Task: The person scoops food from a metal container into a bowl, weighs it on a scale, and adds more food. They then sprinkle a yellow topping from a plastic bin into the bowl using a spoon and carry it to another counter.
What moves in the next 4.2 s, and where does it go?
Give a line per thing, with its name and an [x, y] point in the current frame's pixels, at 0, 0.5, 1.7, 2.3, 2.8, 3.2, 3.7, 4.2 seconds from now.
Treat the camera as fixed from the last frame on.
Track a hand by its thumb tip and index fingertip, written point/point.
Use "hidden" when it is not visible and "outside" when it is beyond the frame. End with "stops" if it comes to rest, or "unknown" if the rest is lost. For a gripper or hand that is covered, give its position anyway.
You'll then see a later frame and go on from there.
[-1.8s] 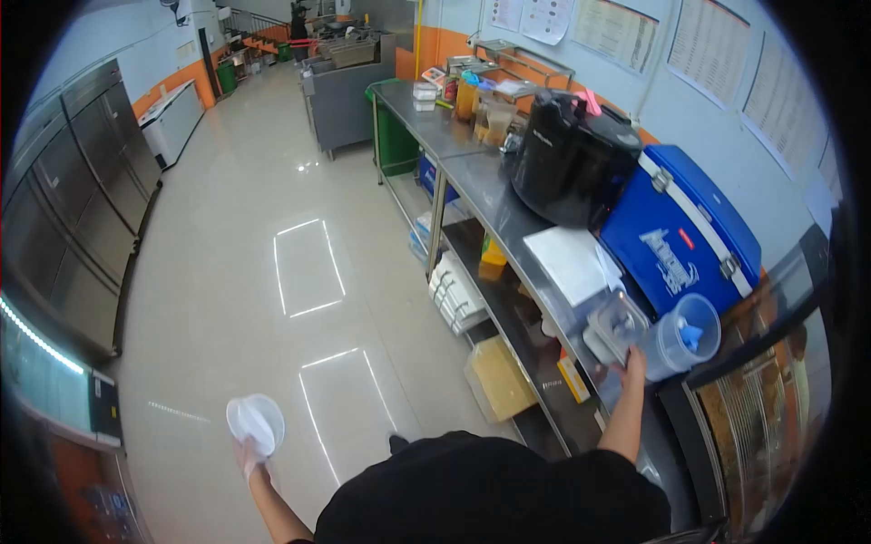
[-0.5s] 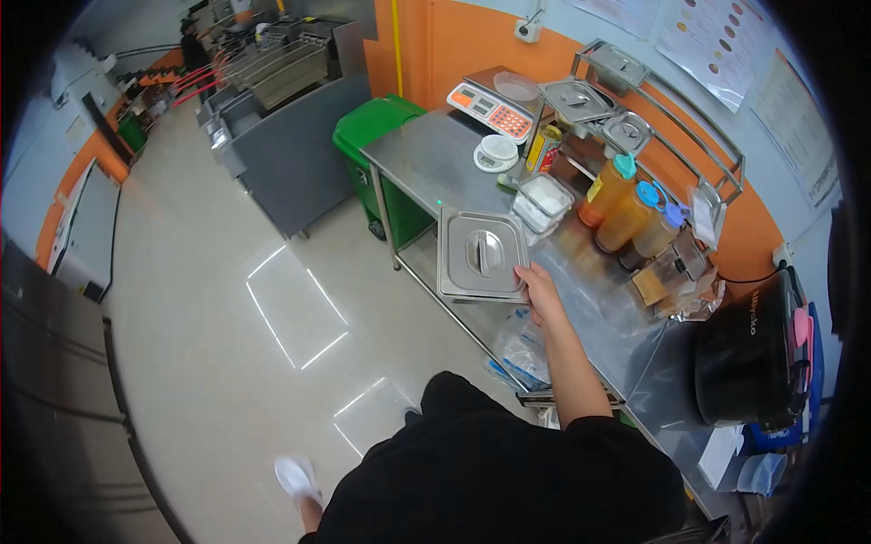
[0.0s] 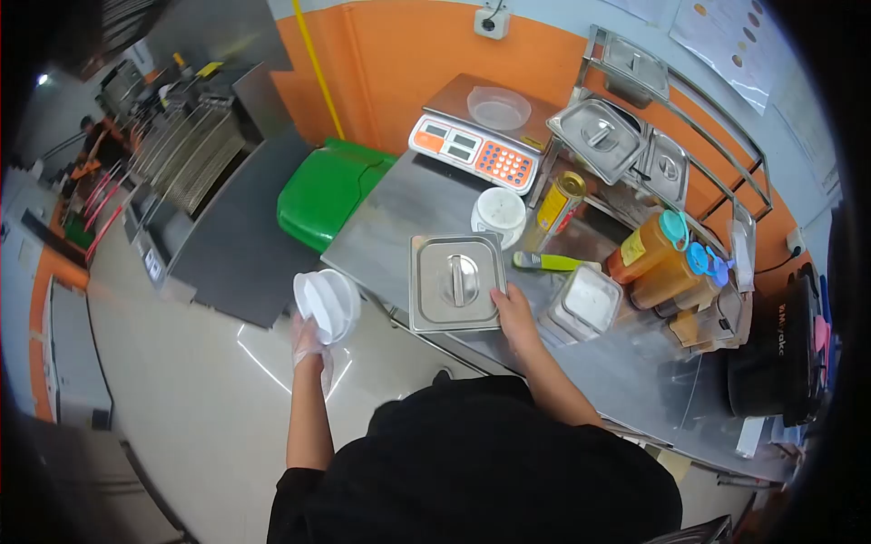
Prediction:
square steel food container: [457, 284] [444, 218] stops
square steel lid with handle: [457, 282] [452, 237] [452, 237] [452, 237] [452, 237] [448, 225] [454, 216] [485, 327]
white divided plastic bowl: [327, 303] [396, 196] [478, 96] stops
white divided plastic bowl: [331, 310] [381, 159] [395, 161] stops
left hand: [313, 311]/[308, 299] [377, 187]/[383, 167] [444, 71]/[438, 65] [461, 159]/[476, 156] [502, 165]/[516, 164] [443, 156]/[463, 143] [453, 164]/[479, 157] [499, 167]/[514, 167]
right hand: [493, 289]/[492, 291] [496, 134]/[499, 114] [593, 394]/[596, 394] [535, 234]/[532, 214] [551, 334]/[551, 323] [447, 232]/[458, 221] [459, 237]/[471, 232] [485, 340]/[492, 342]

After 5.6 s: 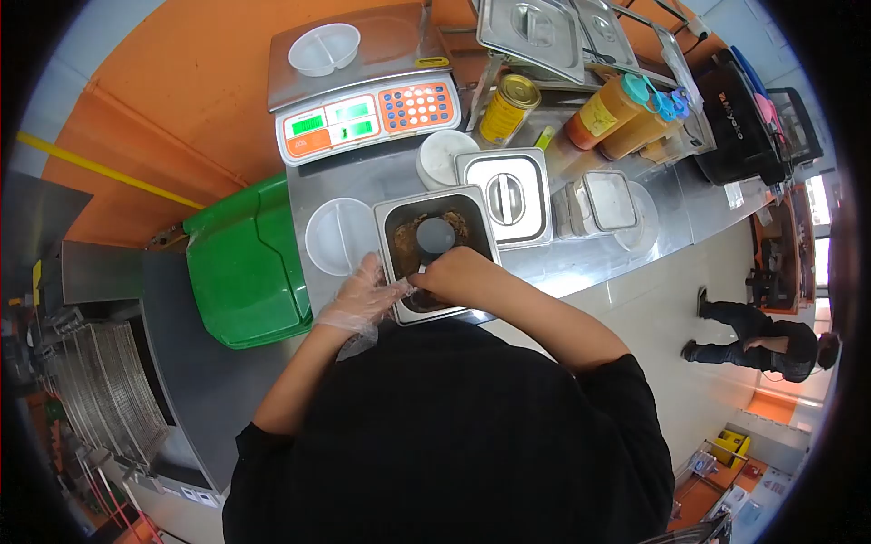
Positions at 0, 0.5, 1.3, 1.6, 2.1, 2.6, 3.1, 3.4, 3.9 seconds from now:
square steel food container: [435, 252] [426, 246] [436, 243] [440, 242] [445, 234] [442, 235] [458, 230] [456, 230] [450, 225]
gray measuring scoop: [434, 238] [430, 228] [436, 229] [436, 246] [422, 270] [417, 267] [419, 240] [415, 244] [410, 239]
left hand: [405, 286]/[396, 272] [387, 247]/[393, 211] [390, 233]/[405, 196] [401, 228]/[399, 198] [400, 230]/[393, 206] [394, 227]/[385, 207] [414, 219]/[411, 206] [405, 221]/[403, 206] [390, 213]/[392, 202]
right hand: [435, 291]/[426, 283] [481, 267]/[458, 254] [463, 271]/[451, 259] [458, 278]/[452, 270] [443, 305]/[436, 295] [448, 297]/[442, 287] [449, 258]/[439, 250] [459, 244]/[444, 239] [472, 244]/[457, 238]

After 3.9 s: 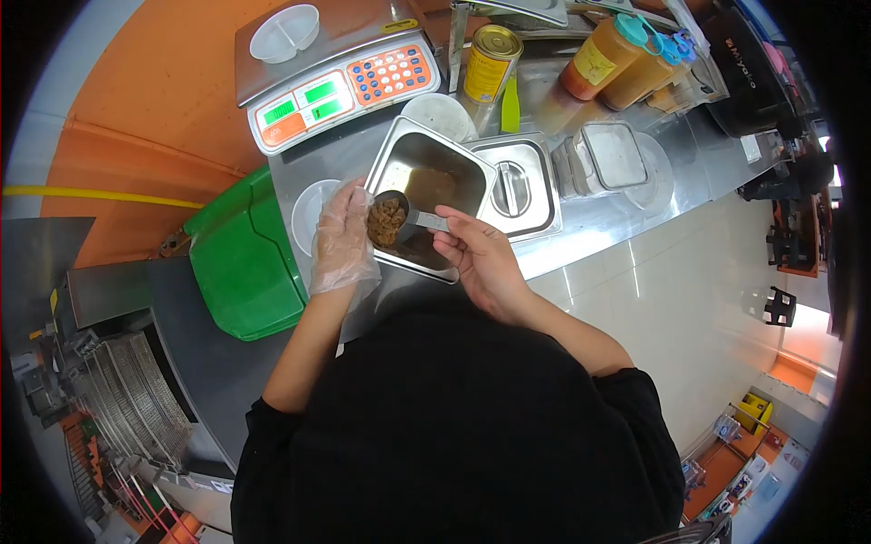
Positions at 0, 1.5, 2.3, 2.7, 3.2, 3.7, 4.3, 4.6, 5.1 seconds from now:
gray measuring scoop: [391, 216] [399, 224] [452, 213] [440, 166] outside outside outside outside outside
left hand: [361, 193]/[365, 181] [354, 206]/[359, 188] [352, 214]/[358, 195] [346, 230]/[342, 208] [227, 279]/[212, 268] [192, 286]/[178, 279] [202, 283]/[188, 274] [199, 283]/[186, 273] [200, 275]/[186, 264]
right hand: [454, 217]/[439, 211] [468, 224]/[462, 203] [503, 229]/[493, 226] [488, 179]/[487, 177] outside outside outside outside outside

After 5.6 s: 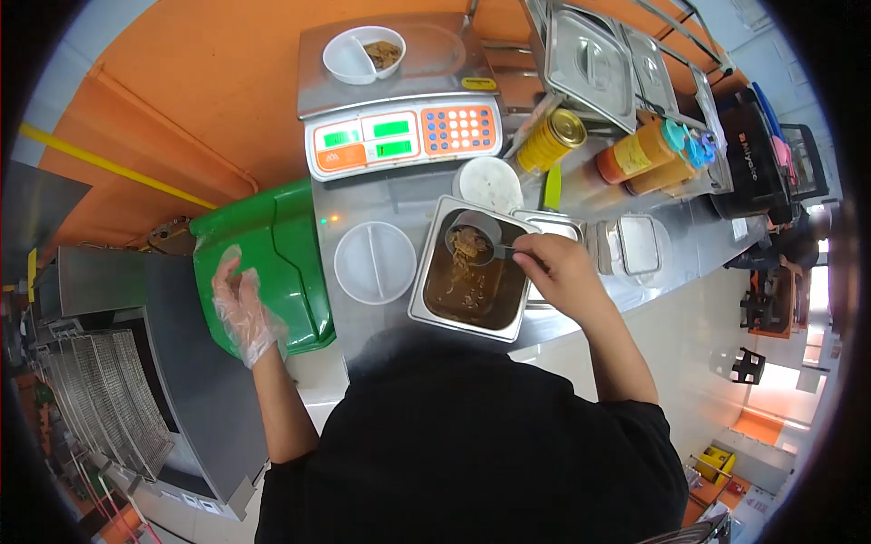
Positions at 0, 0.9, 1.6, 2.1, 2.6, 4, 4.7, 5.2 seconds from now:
gray measuring scoop: [472, 239] [386, 16] [383, 6] outside [452, 72] [494, 275] [475, 266] [475, 245]
left hand: [249, 276]/[235, 259] [220, 292]/[205, 278] [222, 285]/[207, 271] [223, 289]/[208, 277] [227, 281]/[214, 269] [320, 69]/[317, 80] [313, 145]/[311, 123] [430, 304]/[416, 303]
right hand: [519, 261]/[521, 248] [416, 24]/[418, 14] [410, 14]/[415, 9] [421, 3]/[428, 7] [514, 91]/[507, 93] [518, 324]/[518, 311] [505, 290]/[497, 271] [515, 277]/[502, 259]

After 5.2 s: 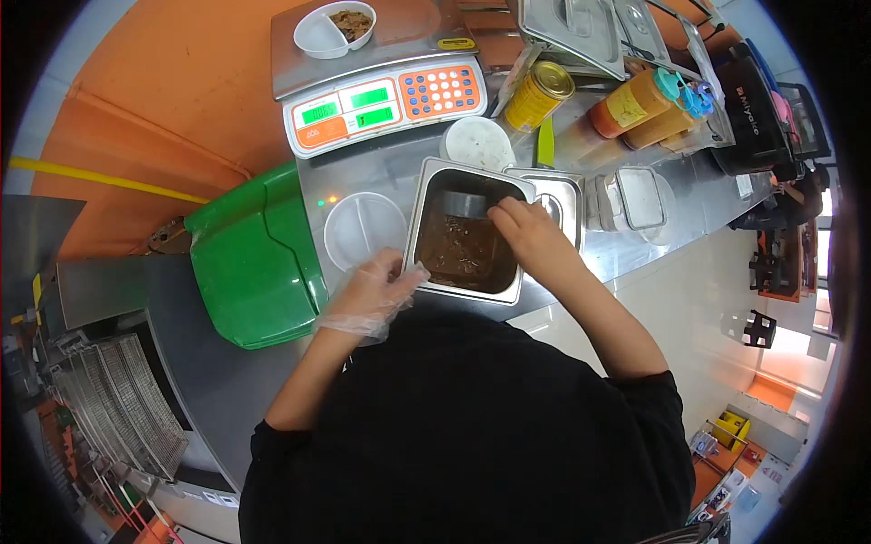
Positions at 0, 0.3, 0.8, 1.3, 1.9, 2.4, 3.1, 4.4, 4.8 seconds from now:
square steel food container: [468, 231] [482, 233] [492, 236] [491, 237] [486, 238] [485, 238] [489, 244] [482, 239] [476, 236]
gray measuring scoop: [464, 205] [492, 205] [493, 238] [475, 267] [471, 261] [466, 278] [471, 267] [475, 265] [460, 281]
left hand: [421, 271]/[409, 272] [437, 258]/[426, 261] [450, 262]/[437, 261] [442, 261]/[436, 262] [434, 260]/[431, 263] [430, 260]/[423, 259] [436, 269]/[429, 268] [426, 261]/[422, 260] [417, 258]/[413, 258]
right hand: [510, 236]/[494, 217] [534, 247]/[518, 222] [518, 283]/[509, 266] [493, 290]/[491, 273] [503, 264]/[496, 261] [482, 322]/[481, 310] [516, 264]/[503, 263] [518, 266]/[508, 266] [486, 327]/[485, 316]

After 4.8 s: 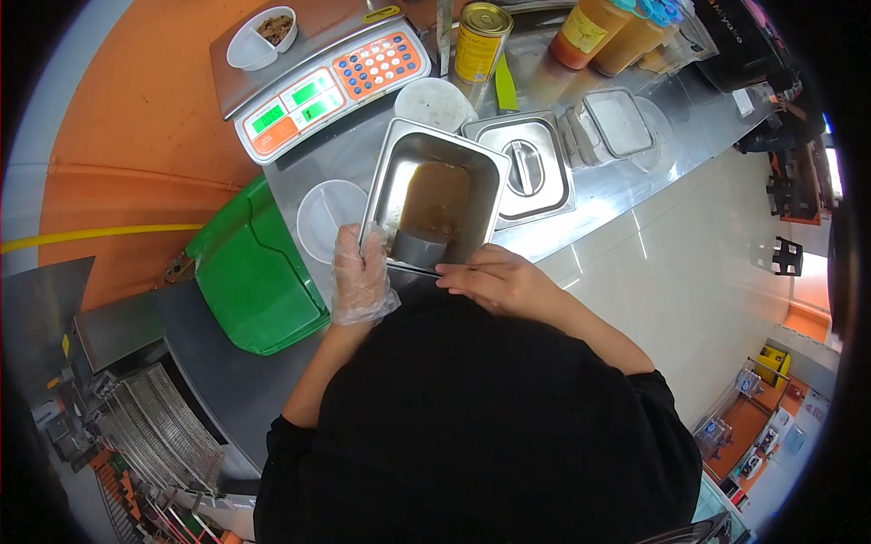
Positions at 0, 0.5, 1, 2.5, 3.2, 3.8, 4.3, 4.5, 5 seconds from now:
white divided plastic bowl: [261, 38] [261, 38] [261, 38] [265, 35] [319, 80] [567, 180] [664, 212] [643, 203] [635, 162]
gray measuring scoop: [418, 249] [436, 189] outside [419, 203] stops
left hand: [373, 235]/[372, 235] [370, 218]/[366, 219] [265, 249]/[239, 222] [237, 56]/[232, 60] [270, 91]/[275, 82] [535, 155]/[537, 143] [577, 66]/[541, 50] [558, 46]/[511, 35] [554, 55]/[507, 47]
right hand: [454, 293]/[448, 281] [503, 166]/[487, 164] outside [498, 192]/[485, 183] [447, 121]/[432, 100] [611, 209]/[599, 175] [689, 242]/[693, 220] [667, 227]/[668, 209] [663, 182]/[658, 170]

